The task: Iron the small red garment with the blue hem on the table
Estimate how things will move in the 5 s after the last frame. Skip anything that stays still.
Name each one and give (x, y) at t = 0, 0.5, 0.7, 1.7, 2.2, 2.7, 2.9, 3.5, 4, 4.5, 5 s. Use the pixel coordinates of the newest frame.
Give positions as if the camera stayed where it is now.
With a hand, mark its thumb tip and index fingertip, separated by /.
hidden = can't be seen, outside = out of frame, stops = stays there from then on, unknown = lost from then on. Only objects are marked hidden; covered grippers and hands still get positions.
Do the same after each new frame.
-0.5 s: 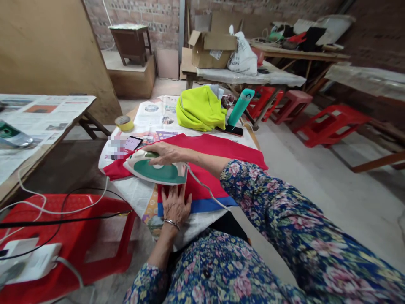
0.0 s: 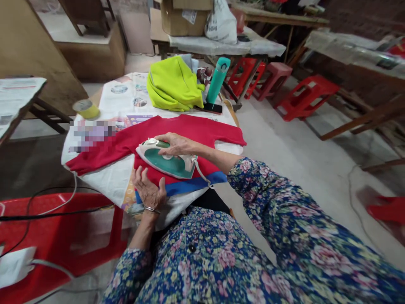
white and teal iron: (167, 159) (175, 190) (199, 181) (181, 167) (165, 149) (168, 149) (167, 150) (173, 152) (160, 134) (163, 139) (168, 146)
right hand: (158, 153)/(153, 149) (168, 191)/(156, 180) (195, 178)/(186, 163) (170, 160)/(167, 148) (150, 126)/(150, 129) (186, 144)/(185, 134) (183, 146)/(182, 136) (185, 146)/(178, 141) (184, 146)/(178, 141) stops

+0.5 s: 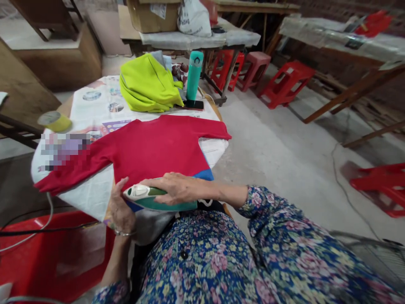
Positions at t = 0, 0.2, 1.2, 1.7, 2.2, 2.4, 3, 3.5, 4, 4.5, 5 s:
white and teal iron: (161, 197) (186, 183) (166, 172) (149, 154) (150, 155) (149, 156) (155, 157) (140, 140) (143, 145) (147, 152) (158, 130)
right hand: (153, 199)/(140, 190) (181, 180)/(170, 166) (153, 166)/(149, 153) (128, 133)/(130, 136) (171, 146)/(170, 136) (169, 148)/(166, 138) (170, 149)/(163, 144) (169, 149)/(163, 144) (168, 147)/(162, 142) (167, 148)/(162, 144) (168, 149)/(165, 144)

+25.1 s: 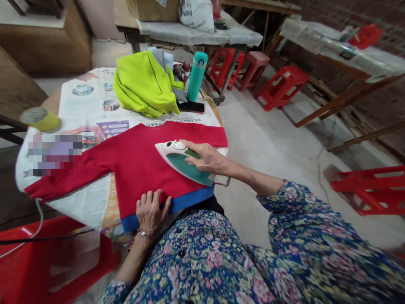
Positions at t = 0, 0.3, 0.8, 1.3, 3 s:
white and teal iron: (185, 161) (175, 177) (174, 176) (170, 171) hidden
red garment with blue hem: (157, 169) (157, 169) (161, 165) (161, 162) (151, 168)
left hand: (168, 195)/(162, 193) (143, 173)/(144, 174) (163, 131)/(157, 129) (160, 124)/(159, 122) (127, 175)/(117, 172)
right hand: (185, 161)/(171, 144) (176, 178)/(159, 167) (173, 179)/(158, 169) (164, 178)/(157, 167) unknown

